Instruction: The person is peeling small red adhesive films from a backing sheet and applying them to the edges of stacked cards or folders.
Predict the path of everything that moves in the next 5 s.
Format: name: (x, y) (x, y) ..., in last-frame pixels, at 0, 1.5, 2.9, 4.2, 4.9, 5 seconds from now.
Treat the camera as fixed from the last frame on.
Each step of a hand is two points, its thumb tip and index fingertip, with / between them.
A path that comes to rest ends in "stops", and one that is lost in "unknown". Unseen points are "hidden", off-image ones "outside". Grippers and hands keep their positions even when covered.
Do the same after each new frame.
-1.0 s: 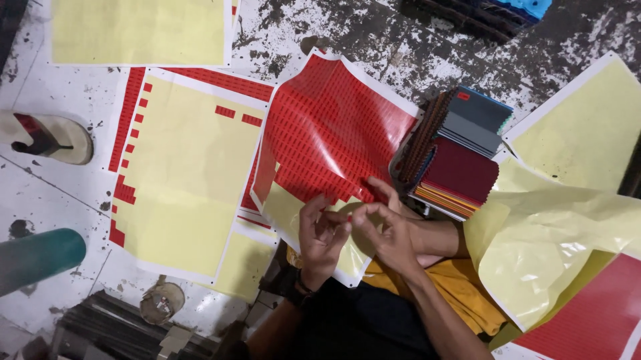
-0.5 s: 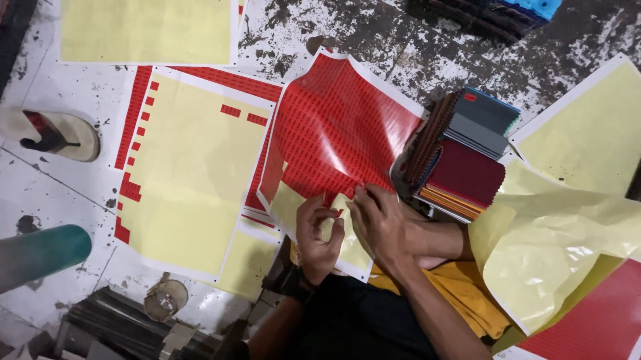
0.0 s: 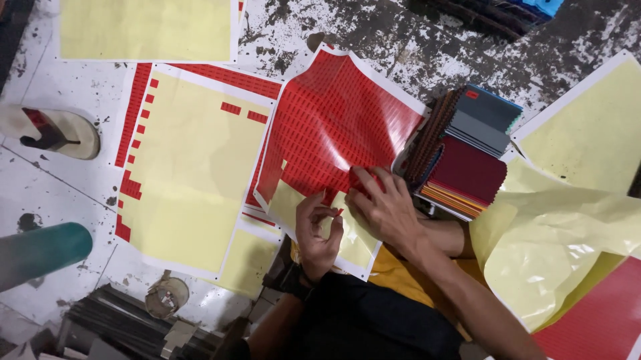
right hand: (349, 198)/(354, 193) (350, 199)/(350, 186) (350, 197)/(367, 189) (347, 193)/(349, 191) (351, 196)/(362, 188) (351, 196)/(362, 187)

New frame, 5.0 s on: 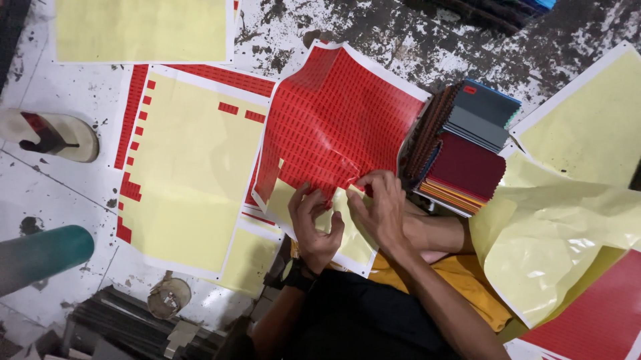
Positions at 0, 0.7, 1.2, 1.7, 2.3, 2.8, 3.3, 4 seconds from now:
red sticker sheet with partly bare yellow backing: (330, 149) (333, 147) (332, 149) (331, 149) (333, 151) (342, 149) (344, 147) (347, 146)
left hand: (335, 210)/(317, 192) (335, 211)/(320, 193) (336, 213)/(320, 195) (336, 212)/(320, 194) (337, 213)/(322, 196) (346, 210)/(330, 193) (347, 207)/(336, 189) (347, 207)/(333, 186)
right hand: (349, 194)/(360, 185) (347, 194)/(362, 190) (349, 194)/(362, 192) (357, 189)/(367, 183) (345, 193)/(361, 185) (365, 195)/(374, 176) (353, 198)/(366, 173) (358, 185)/(356, 183)

